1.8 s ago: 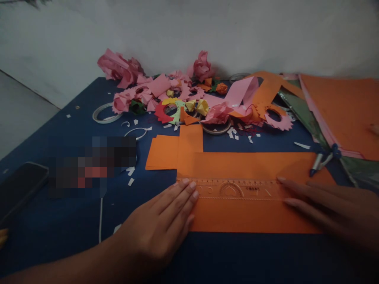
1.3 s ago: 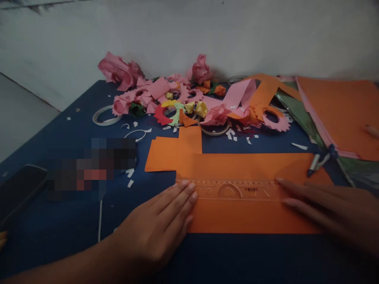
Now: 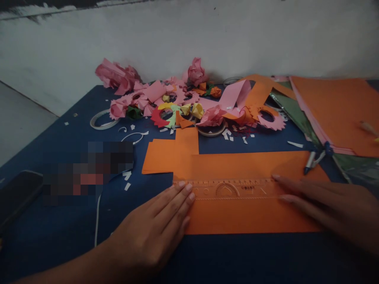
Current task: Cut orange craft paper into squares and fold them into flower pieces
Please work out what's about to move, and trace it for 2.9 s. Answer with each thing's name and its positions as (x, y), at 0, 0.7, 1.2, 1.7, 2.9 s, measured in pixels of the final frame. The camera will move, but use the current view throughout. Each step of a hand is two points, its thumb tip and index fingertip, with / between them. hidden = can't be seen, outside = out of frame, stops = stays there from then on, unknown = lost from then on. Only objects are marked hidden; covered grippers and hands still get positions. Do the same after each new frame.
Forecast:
left hand: (184, 216)/(196, 203) (180, 217)/(194, 201) (180, 218)/(194, 201) (177, 222)/(195, 202) (179, 224)/(195, 207)

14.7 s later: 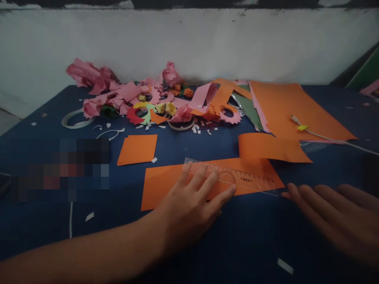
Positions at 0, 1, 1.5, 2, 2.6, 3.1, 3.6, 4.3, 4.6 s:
clear plastic ruler: (230, 177) (238, 190) (221, 193) (215, 192) (221, 191) stops
orange paper sheet: (204, 181) (201, 179) (188, 176) (180, 179) (174, 180) stops
left hand: (217, 199)/(231, 182) (229, 188)/(235, 186) (216, 192)/(224, 181) (225, 204)/(219, 166) (228, 201)/(227, 166) stops

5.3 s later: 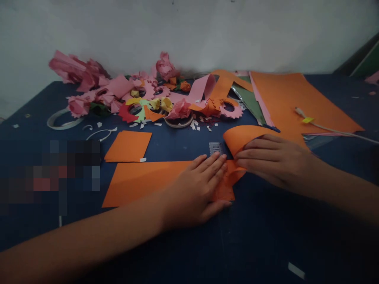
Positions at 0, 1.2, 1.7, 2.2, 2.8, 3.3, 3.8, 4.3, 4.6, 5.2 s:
clear plastic ruler: (224, 196) (224, 199) (222, 200) (222, 199) (209, 200) (198, 200) (196, 201) (196, 202) (202, 201) (206, 200)
orange paper sheet: (171, 181) (171, 181) (171, 181) (171, 181) (171, 177) (171, 180) (187, 184) (195, 188) stops
curled orange paper strip: (252, 140) (226, 113) (281, 82) (285, 100) stops
left hand: (233, 206)/(229, 168) (232, 207)/(229, 170) (232, 208)/(228, 168) (231, 208)/(228, 169) (215, 209)/(217, 170) (202, 210)/(206, 171) (202, 210)/(204, 170) (201, 210)/(203, 170) (208, 209)/(208, 169) (210, 206)/(212, 168)
right hand: (249, 166)/(240, 167) (224, 119)/(222, 123) (324, 56)/(333, 57) (291, 129)/(315, 131) (244, 195)/(257, 199) (230, 203)/(222, 200) (258, 193)/(234, 186) (270, 199)/(243, 191) (272, 199)/(242, 190) (267, 195)/(241, 188)

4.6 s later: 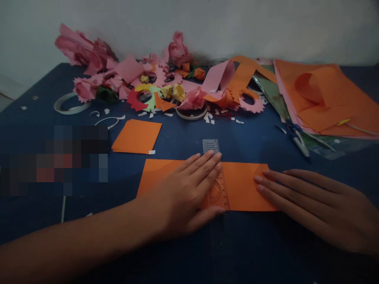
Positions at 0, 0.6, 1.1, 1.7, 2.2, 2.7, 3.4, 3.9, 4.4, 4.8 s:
small orange paper square: hidden hidden hidden hidden hidden hidden hidden (252, 182) (239, 181) (235, 175)
right hand: (298, 208)/(261, 193) (292, 203)/(260, 191) (291, 200)/(261, 190) (291, 200)/(262, 190) (291, 197)/(261, 191) (290, 199)/(261, 192) (290, 198)/(260, 192) (273, 189)/(257, 186) (247, 171)/(240, 179) (238, 159)/(230, 167)

